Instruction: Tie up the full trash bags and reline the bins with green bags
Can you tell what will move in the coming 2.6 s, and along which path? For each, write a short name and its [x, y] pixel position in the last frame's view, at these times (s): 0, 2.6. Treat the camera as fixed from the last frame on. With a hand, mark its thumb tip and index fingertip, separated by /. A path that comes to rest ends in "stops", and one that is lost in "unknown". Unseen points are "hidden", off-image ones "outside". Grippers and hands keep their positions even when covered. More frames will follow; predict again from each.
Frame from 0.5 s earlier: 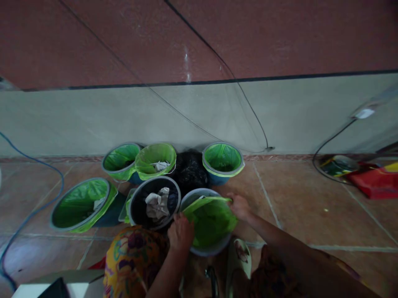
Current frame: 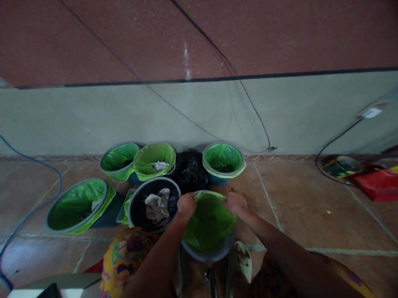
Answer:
right hand: [221, 199]/[221, 190] [239, 198]/[239, 205]

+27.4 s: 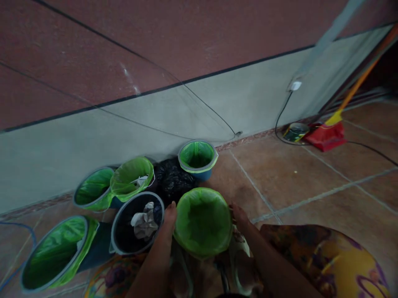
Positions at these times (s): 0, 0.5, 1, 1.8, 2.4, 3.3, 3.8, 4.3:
green trash bag: [203, 221] [203, 222] [203, 222] [205, 227] [206, 224] [208, 224] stops
right hand: [230, 203]/[226, 208] [225, 207]/[223, 211] [224, 198]/[226, 193] [201, 194]/[203, 195] [209, 198]/[208, 193] [200, 184]/[199, 188] [201, 195]/[201, 193] [199, 196]/[197, 186]

